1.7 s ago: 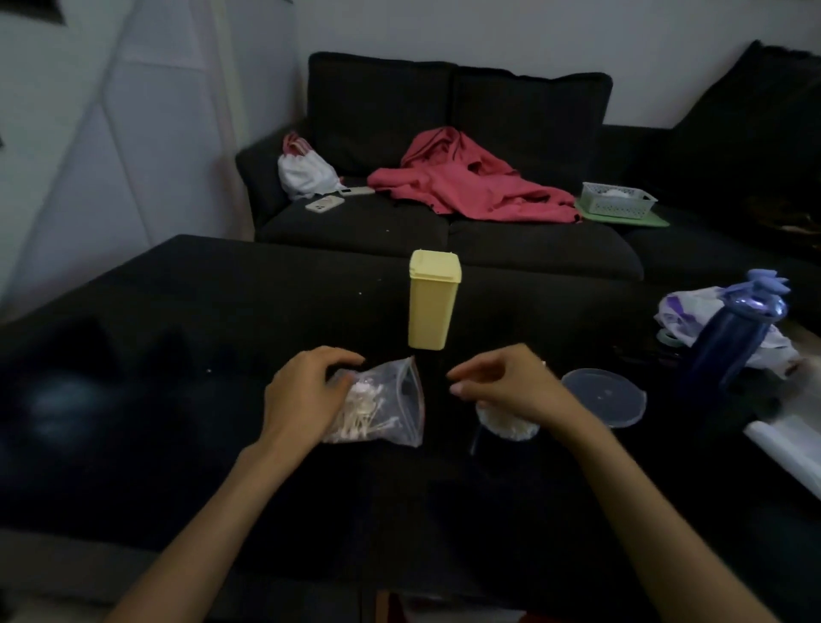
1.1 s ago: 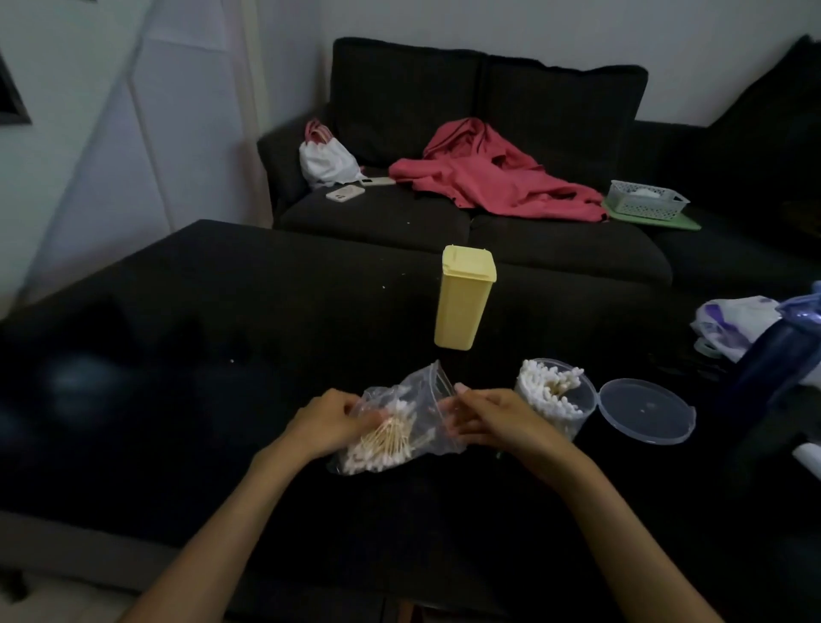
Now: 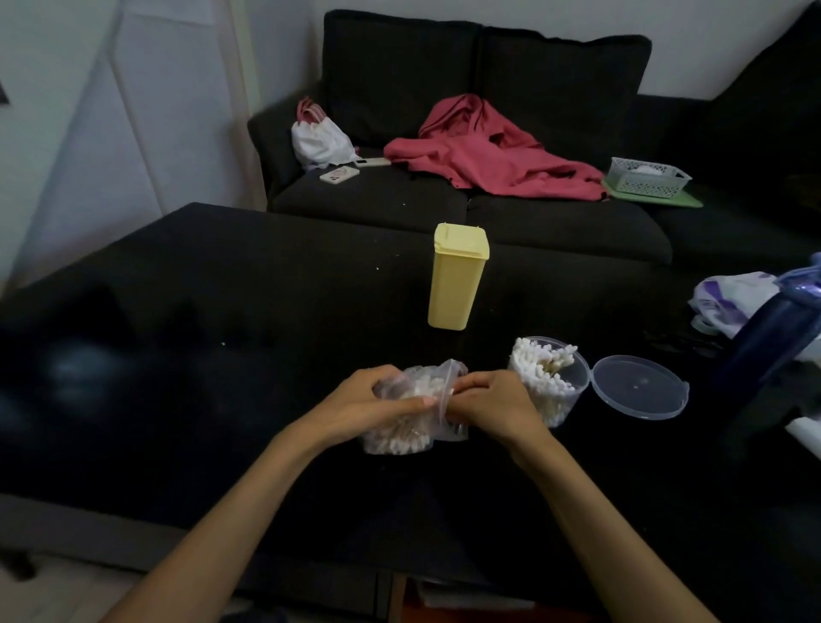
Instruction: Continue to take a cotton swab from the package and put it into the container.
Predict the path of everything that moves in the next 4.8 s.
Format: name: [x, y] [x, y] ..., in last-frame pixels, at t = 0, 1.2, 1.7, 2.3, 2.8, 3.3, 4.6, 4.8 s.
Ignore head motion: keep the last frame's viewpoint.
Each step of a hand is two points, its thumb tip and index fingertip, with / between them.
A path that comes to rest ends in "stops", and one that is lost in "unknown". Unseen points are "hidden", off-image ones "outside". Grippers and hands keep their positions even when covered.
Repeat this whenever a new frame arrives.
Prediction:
clear plastic bag of cotton swabs: [413, 407] [415, 405] [416, 406] [410, 394] [386, 381] [379, 377] [361, 371] [361, 371]
small bunch of cotton swabs: hidden [447, 400] [445, 395] [445, 392] [447, 369] [468, 350] [547, 342] [585, 335]
left hand: [438, 399]/[421, 393] [415, 391]/[417, 391] [436, 423]/[433, 395] [421, 400]/[419, 380] [390, 385]/[377, 367] [366, 339]/[355, 327] [533, 316]/[521, 357] [570, 308]/[553, 340]
right hand: [440, 408]/[439, 402] [440, 403]/[442, 397] [429, 402]/[428, 387] [434, 386]/[433, 381] [460, 359]/[455, 353] [486, 343]/[479, 334] [545, 342]/[537, 337] [597, 336]/[590, 332]

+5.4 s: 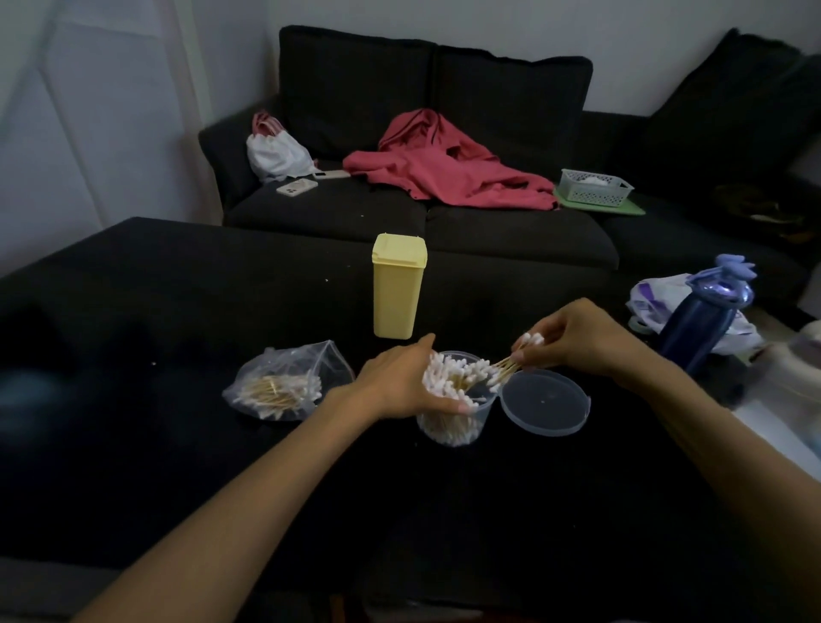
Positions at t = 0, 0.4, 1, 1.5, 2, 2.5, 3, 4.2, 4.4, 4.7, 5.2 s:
clear plastic bag of cotton swabs: [289, 383] [289, 383] [289, 383] [289, 383] [289, 383] [289, 383] [289, 383] [325, 411] [332, 415] [331, 417] [332, 410]
clear round container with hinged lid: [455, 401] [434, 406] [434, 408] [432, 408] [440, 396] [445, 384] [439, 377] stops
small bunch of cotton swabs: [512, 361] [465, 377] [450, 397] [448, 400] [454, 391] hidden hidden hidden hidden hidden hidden
left hand: [473, 408]/[435, 328] [446, 417]/[416, 334] [446, 413]/[416, 334] [447, 415]/[414, 337] [445, 388]/[428, 344] [439, 380]/[435, 361] [259, 346]/[264, 335] [329, 421]/[318, 388] [334, 430]/[320, 423] [332, 431]/[339, 420] [339, 421]/[343, 412]
right hand: [514, 358]/[510, 350] [462, 383]/[458, 374] [452, 406]/[448, 381] [445, 388]/[440, 406] [452, 387]/[456, 385] [456, 380]/[456, 375] [378, 367]/[374, 358] [343, 420]/[351, 402] [350, 418]/[347, 400] [348, 417]/[362, 404] [352, 418]/[358, 404]

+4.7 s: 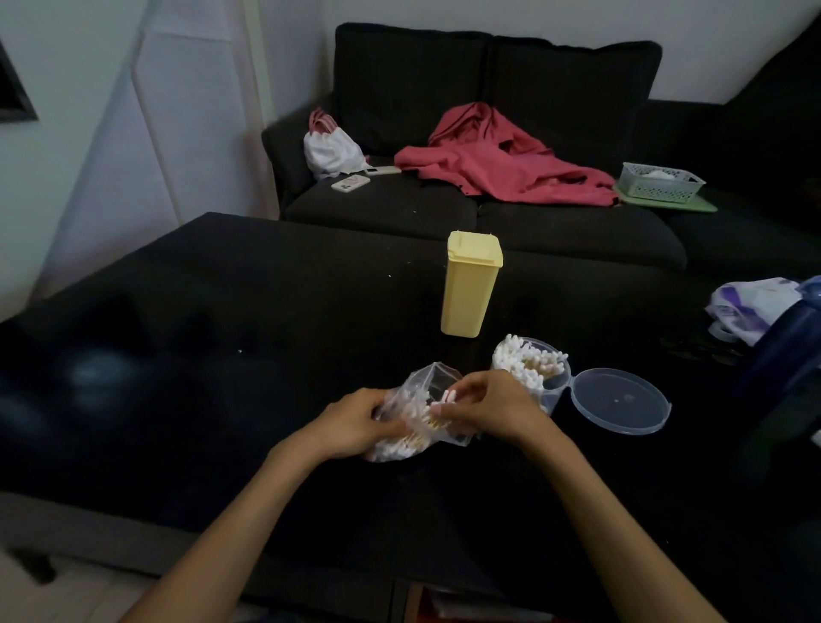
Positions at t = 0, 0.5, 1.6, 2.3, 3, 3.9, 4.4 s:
clear plastic bag of cotton swabs: [416, 412] [420, 406] [423, 403] [430, 403] [426, 401] [412, 393] [412, 393]
small bunch of cotton swabs: [443, 405] [447, 406] [457, 398] [459, 394] [467, 366] [502, 332] [550, 330]
left hand: [414, 426]/[419, 415] [420, 416]/[425, 408] [415, 419]/[420, 407] [433, 432]/[424, 380] [425, 424]/[418, 372] [440, 348]/[385, 299] [528, 279]/[509, 334]
right hand: [431, 413]/[442, 401] [435, 414]/[438, 401] [452, 398]/[447, 393] [455, 397]/[448, 390] [487, 358]/[479, 351] [521, 327]/[518, 319] [563, 326]/[559, 317]

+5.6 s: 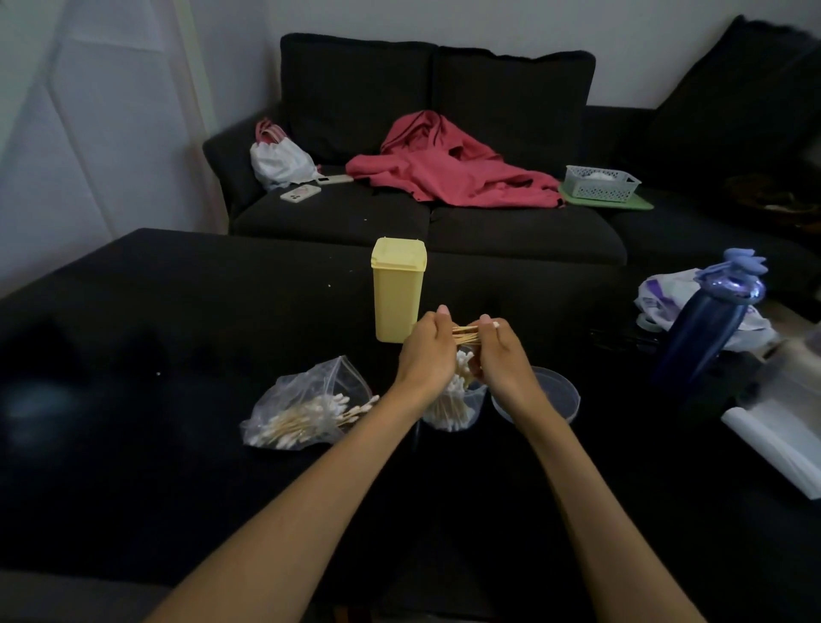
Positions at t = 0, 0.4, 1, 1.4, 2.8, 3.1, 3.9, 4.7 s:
small bunch of cotton swabs: [466, 335] [477, 328] [504, 346] [484, 351] [471, 382] [468, 385] hidden hidden
left hand: [444, 300]/[460, 328] [458, 296]/[474, 323] [459, 359]/[456, 337] [445, 386]/[437, 363] [454, 389]/[438, 370] [454, 392]/[459, 363] [371, 358]/[381, 328] [302, 423]/[308, 408]
right hand: [482, 312]/[463, 328] [483, 318]/[475, 320] [516, 339]/[512, 335] [486, 339]/[482, 339] [466, 377]/[466, 375] [472, 369]/[464, 377] [450, 342]/[443, 343] [368, 423]/[369, 420]

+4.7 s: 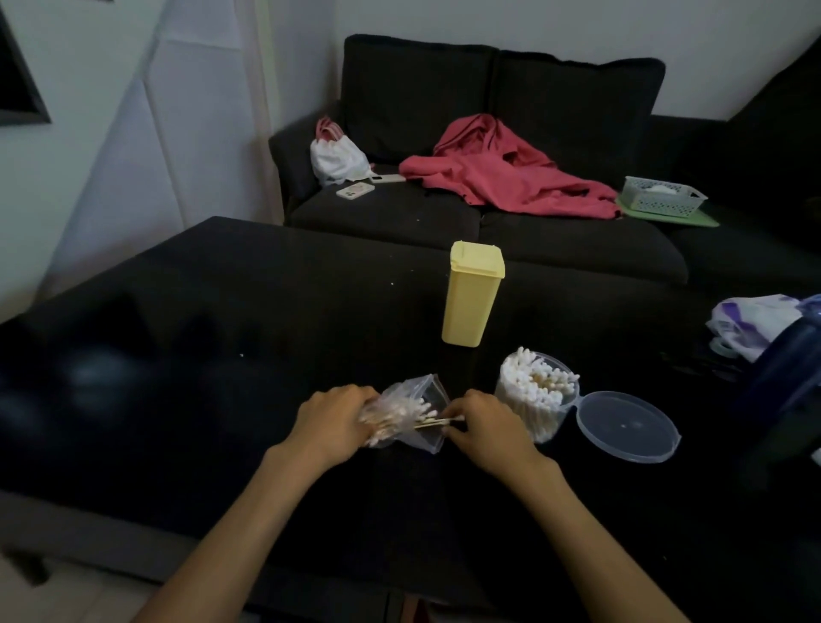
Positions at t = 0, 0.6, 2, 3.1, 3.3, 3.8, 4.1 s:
clear plastic bag of cotton swabs: [404, 414] [417, 424] [424, 411] [429, 420] [430, 422] [429, 421] [437, 422]
small bunch of cotton swabs: [439, 421] [456, 425] [463, 406] [466, 405] [466, 405] [468, 404] [480, 394]
left hand: [381, 416]/[384, 401] [386, 431]/[405, 416] [411, 411]/[416, 412] [424, 413]/[426, 417] [425, 415]/[424, 408] [425, 417]/[428, 417] [429, 414]/[429, 409]
right hand: [442, 422]/[441, 419] [454, 435]/[458, 425] [447, 416]/[444, 397] [460, 402]/[455, 393] [453, 398]/[443, 396] [452, 411]/[448, 404] [474, 388]/[472, 379]

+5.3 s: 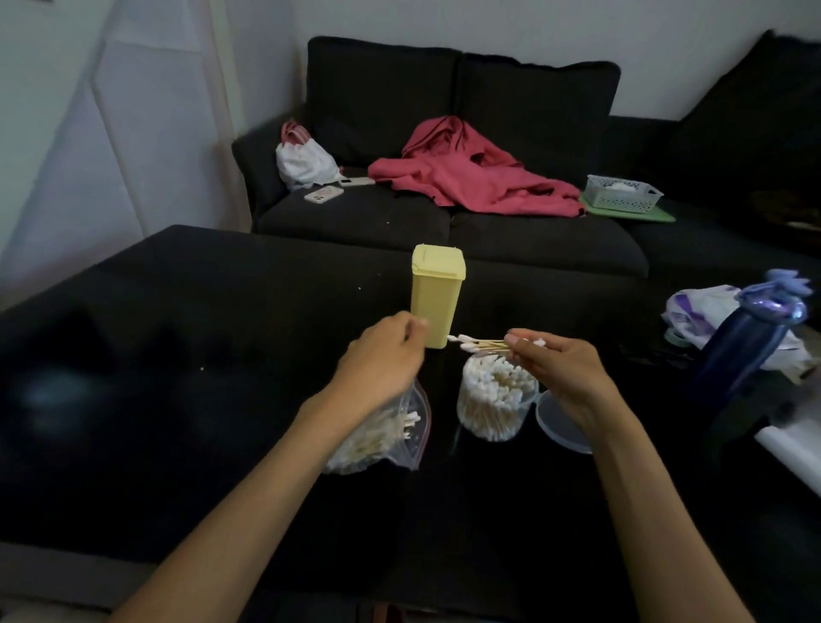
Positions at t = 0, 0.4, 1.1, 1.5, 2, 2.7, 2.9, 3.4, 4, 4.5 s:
clear round container with hinged lid: [496, 398] [496, 398] [496, 398] [496, 398] [496, 398] [486, 404] [482, 405] [479, 405] [480, 406] [495, 406]
small bunch of cotton swabs: [493, 344] [518, 345] [517, 345] [526, 335] [545, 346] [544, 359] [512, 371] [488, 388] [498, 398] hidden
left hand: [428, 312]/[430, 323] [496, 299]/[490, 351] [503, 316]/[505, 353] [504, 322]/[512, 339] [533, 322]/[541, 356] [486, 415]/[494, 390] [479, 416]/[487, 392] [477, 415]/[485, 391] [483, 412]/[491, 364] [493, 420]/[501, 401]
right hand: [505, 341]/[504, 336] [521, 337]/[518, 330] [534, 315]/[517, 337] [518, 339]/[512, 327] [545, 338]/[539, 334] [537, 357]/[534, 351] [502, 373]/[499, 362] [483, 403]/[494, 395] [508, 393]/[495, 397] [504, 391]/[498, 393]

